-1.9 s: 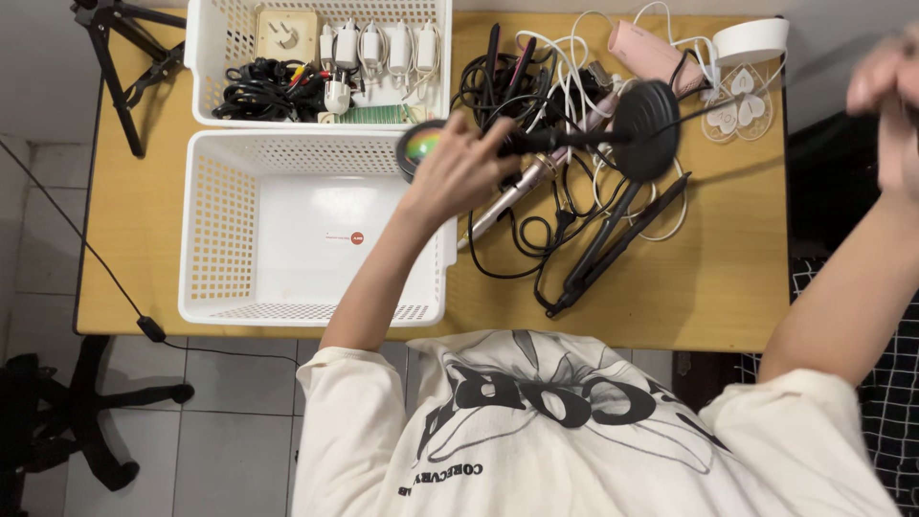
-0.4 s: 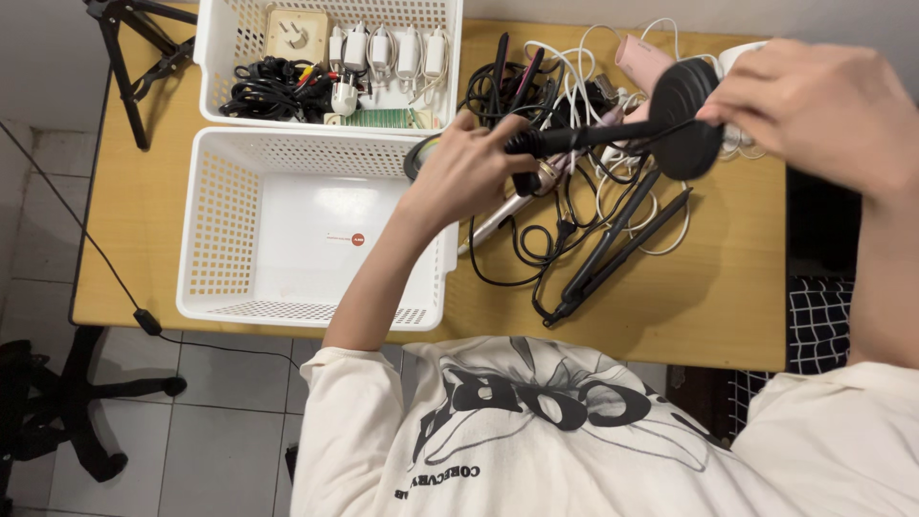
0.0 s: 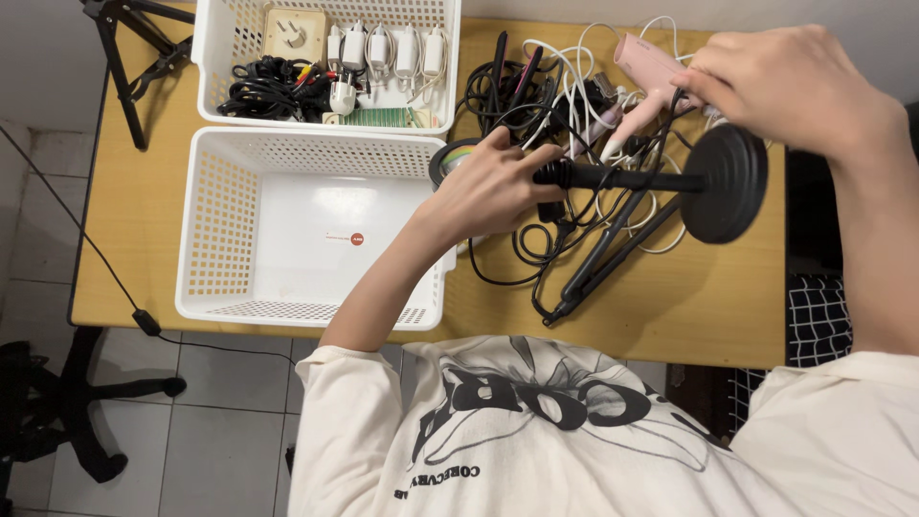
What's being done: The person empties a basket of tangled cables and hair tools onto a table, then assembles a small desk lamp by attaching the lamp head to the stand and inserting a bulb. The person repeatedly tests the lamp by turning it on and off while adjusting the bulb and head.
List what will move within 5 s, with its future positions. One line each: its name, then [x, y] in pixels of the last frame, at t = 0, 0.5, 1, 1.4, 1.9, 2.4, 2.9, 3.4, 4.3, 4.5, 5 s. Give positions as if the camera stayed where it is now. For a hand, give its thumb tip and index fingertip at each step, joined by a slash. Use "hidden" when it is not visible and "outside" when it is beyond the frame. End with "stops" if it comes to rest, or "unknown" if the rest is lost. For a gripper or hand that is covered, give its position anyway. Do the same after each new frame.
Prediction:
black desk lamp with cord: [596, 175] [604, 165] [601, 158] [602, 154] [611, 156] [643, 161] [607, 127] [557, 101] [611, 177] [613, 172] [608, 168]
left hand: [523, 201]/[559, 196] [520, 203]/[555, 198] [525, 200]/[557, 188] [535, 187]/[574, 174] [568, 193]/[583, 135] [627, 188]/[662, 135] [578, 161]/[614, 117] [535, 130]/[561, 87] [574, 196]/[614, 163] [579, 195]/[616, 158] [582, 194]/[611, 151]
right hand: [694, 85]/[706, 86] [617, 179]/[613, 147] [618, 170]/[601, 149] [632, 149]/[610, 170] [644, 148]/[619, 173] [666, 151]/[642, 175] [614, 168]/[604, 177] [646, 211]/[651, 222] [708, 62]/[701, 56] [641, 119]/[631, 120] [622, 190]/[616, 144]

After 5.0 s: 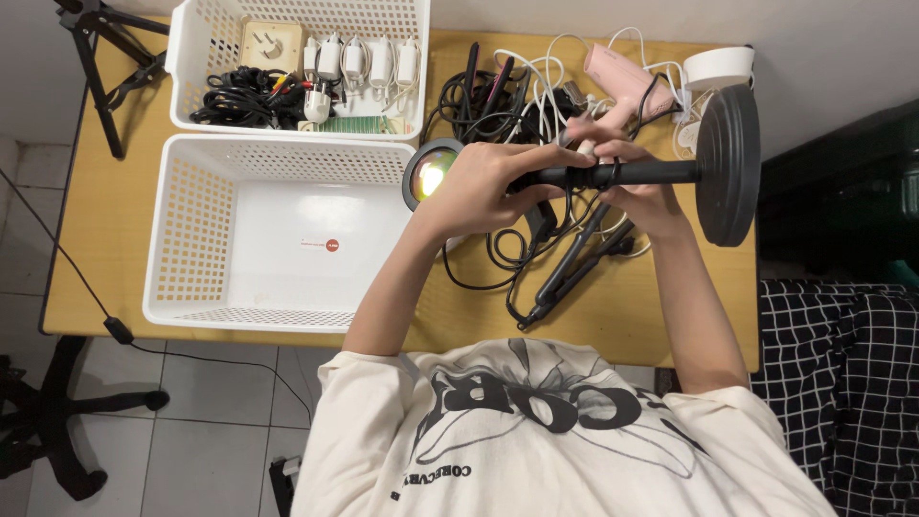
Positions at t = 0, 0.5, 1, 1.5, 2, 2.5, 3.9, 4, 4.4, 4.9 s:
black desk lamp with cord: [586, 175] [581, 169] [548, 97] [534, 76] [411, 34] [562, 123] [567, 163] [574, 187] [585, 184] [575, 178]
left hand: [562, 200]/[588, 159] [561, 190]/[586, 147] [514, 135]/[556, 94] [503, 104]/[529, 65] [399, 50]/[411, 11] [527, 154]/[560, 120] [527, 184]/[576, 151] [543, 202]/[587, 174] [554, 208]/[597, 173] [546, 201]/[585, 163]
right hand: [600, 196]/[594, 153] [593, 177]/[581, 165] [571, 206]/[557, 187] [600, 226]/[602, 238] [710, 198]/[695, 213] [614, 164]/[610, 138] [753, 113]/[753, 133] [743, 58]/[745, 75] [593, 185]/[578, 162] [610, 183]/[620, 121]

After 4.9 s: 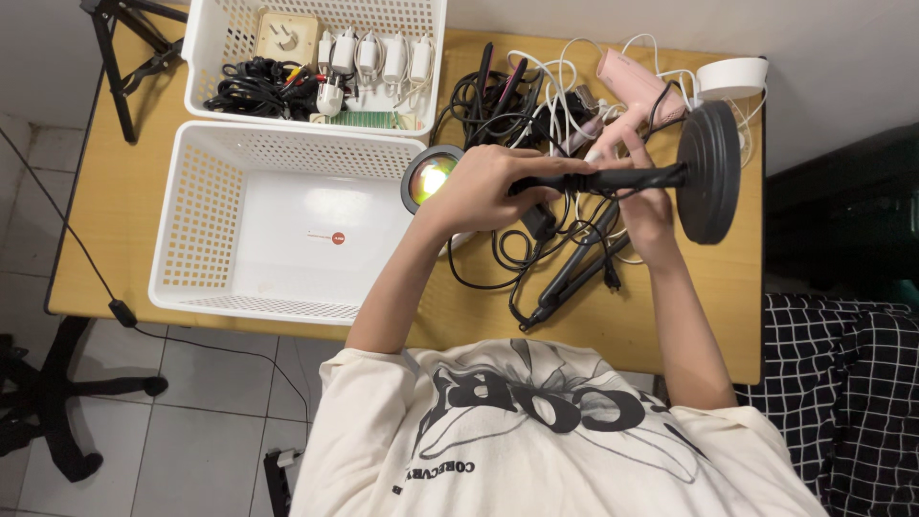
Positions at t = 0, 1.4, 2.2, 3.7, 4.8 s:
black desk lamp with cord: [582, 181] [576, 176] [564, 142] [584, 174] [582, 155]
left hand: [552, 203]/[593, 166] [554, 199]/[590, 159] [539, 162]/[581, 129] [566, 191]/[601, 160] [543, 174]/[597, 141]
right hand: [616, 187]/[628, 126] [679, 111]/[669, 120] [712, 147]/[705, 138] [618, 178]/[605, 180] [583, 193]/[581, 187]

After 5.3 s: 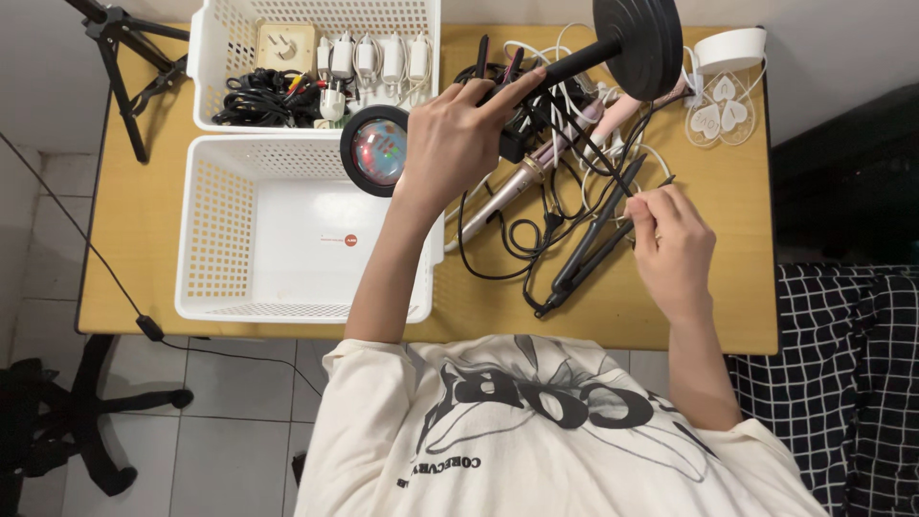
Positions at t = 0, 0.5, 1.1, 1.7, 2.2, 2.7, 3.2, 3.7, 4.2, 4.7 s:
black desk lamp with cord: [531, 82] [540, 134] [573, 155] [575, 152] [558, 136] [561, 140] [554, 128] [489, 65] [546, 170] [580, 153]
left hand: [501, 111]/[537, 70] [509, 157]/[541, 121] [539, 179]/[570, 137] [543, 177]/[573, 135] [540, 162]/[566, 102] [536, 170]/[579, 112] [528, 151]/[559, 104] [469, 104]/[491, 52] [513, 191]/[565, 163] [544, 182]/[587, 135]
right hand: [632, 199]/[637, 204] [673, 74]/[686, 76] [592, 153]/[584, 157] [592, 163]/[587, 158] [586, 182]/[579, 182] [585, 188]/[585, 145] [582, 184]/[584, 156] [632, 196]/[643, 198] [749, 51]/[746, 68] [598, 149]/[596, 162]

